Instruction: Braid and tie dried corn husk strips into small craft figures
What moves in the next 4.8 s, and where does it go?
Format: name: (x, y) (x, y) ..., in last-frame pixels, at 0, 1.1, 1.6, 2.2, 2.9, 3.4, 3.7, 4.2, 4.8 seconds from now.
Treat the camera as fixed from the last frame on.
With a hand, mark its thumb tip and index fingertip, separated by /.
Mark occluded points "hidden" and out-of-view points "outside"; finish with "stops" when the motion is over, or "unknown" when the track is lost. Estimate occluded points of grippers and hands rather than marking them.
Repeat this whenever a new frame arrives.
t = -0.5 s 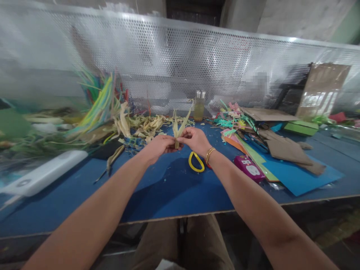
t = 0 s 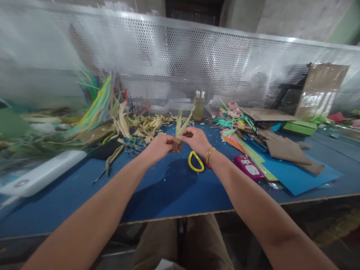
pale dried corn husk bundle: (179, 130) (186, 136) (186, 139) (188, 144) (181, 134) (185, 141) (186, 143) (184, 142) (182, 126)
left hand: (181, 147)/(181, 147) (181, 156)/(181, 148) (182, 159)/(182, 151) (182, 164)/(183, 158) (179, 155)/(179, 153) (180, 161)/(182, 160) (180, 165)/(181, 164) (175, 161)/(177, 161) (173, 137)/(171, 129)
right hand: (179, 137)/(183, 139) (183, 132)/(188, 132) (188, 129)/(195, 124) (194, 126)/(192, 130) (188, 126)/(189, 133) (188, 129)/(188, 132) (188, 130)/(187, 133) (192, 126)/(192, 129) (197, 120)/(196, 123)

